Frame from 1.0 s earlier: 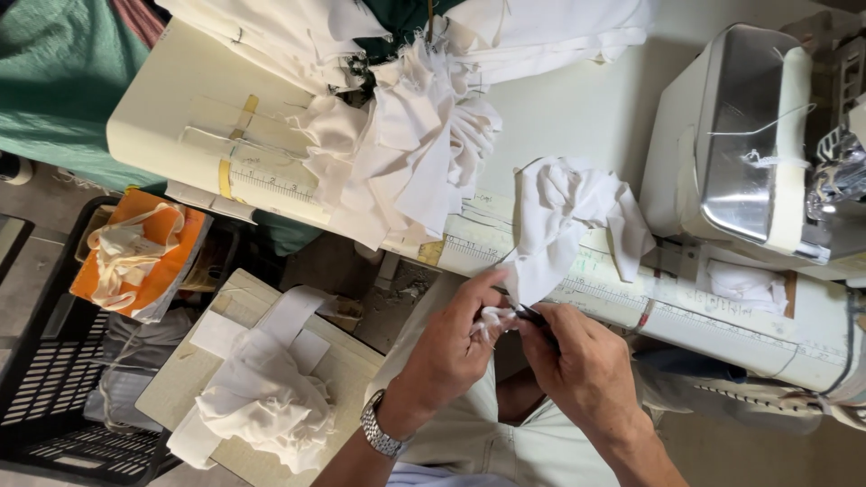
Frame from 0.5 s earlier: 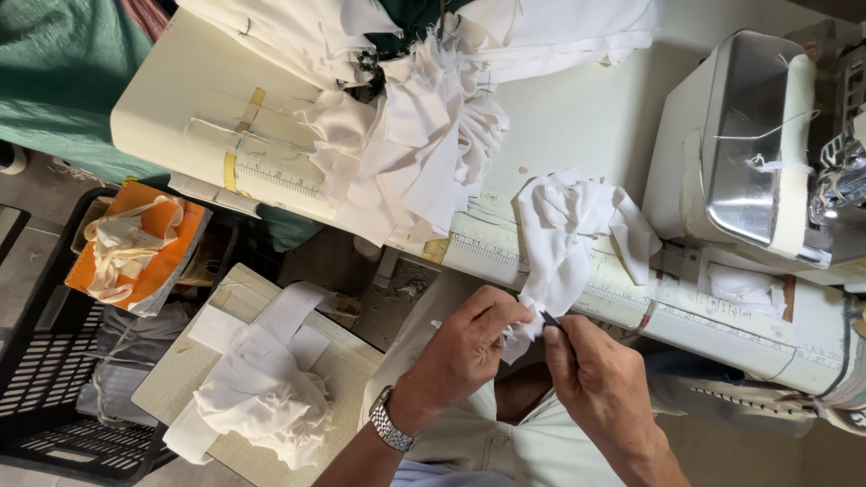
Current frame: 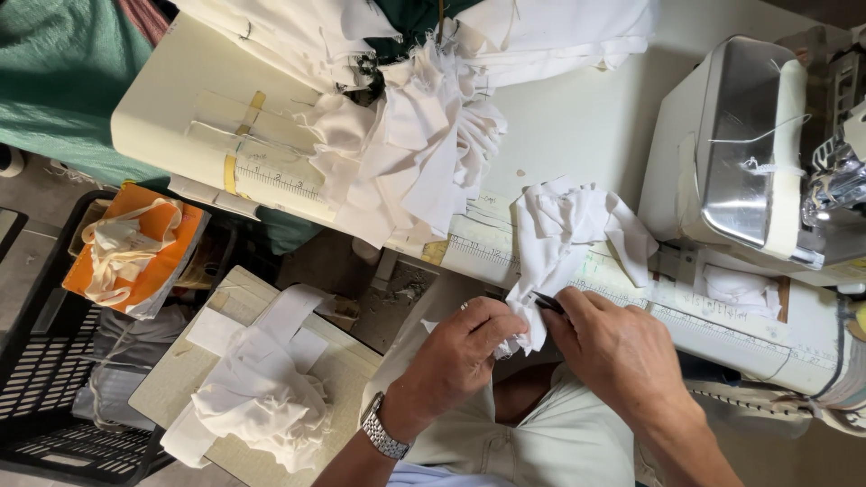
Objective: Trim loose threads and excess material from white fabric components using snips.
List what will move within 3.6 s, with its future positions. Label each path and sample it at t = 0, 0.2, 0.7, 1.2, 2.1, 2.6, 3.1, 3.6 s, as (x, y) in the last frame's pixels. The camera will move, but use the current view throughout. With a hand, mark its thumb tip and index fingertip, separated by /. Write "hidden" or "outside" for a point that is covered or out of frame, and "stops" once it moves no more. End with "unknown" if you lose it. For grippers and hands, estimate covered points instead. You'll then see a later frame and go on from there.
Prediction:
black thread snips: (549, 303) (556, 303) (631, 265) (581, 268) (622, 208) (690, 177) (648, 131) (533, 248)
bunch of white fabric pieces: (548, 257) (551, 253) (551, 251) (552, 256) (442, 180) (418, 115) stops
small white fabric piece: hidden hidden hidden hidden (569, 226) (631, 235) (563, 248) (527, 249)
left hand: (476, 340)/(525, 327) (479, 344)/(526, 326) (499, 313)/(531, 301) (513, 309)/(543, 303) (404, 155)/(434, 114) (573, 207)/(573, 158) (536, 244)/(531, 241) (491, 270)/(492, 267)
right hand: (547, 318)/(579, 322) (547, 313)/(564, 309) (615, 274)/(632, 286) (571, 271)/(579, 270) (602, 207)/(620, 219) (663, 191)/(696, 209) (636, 159)/(658, 145) (531, 269)/(548, 266)

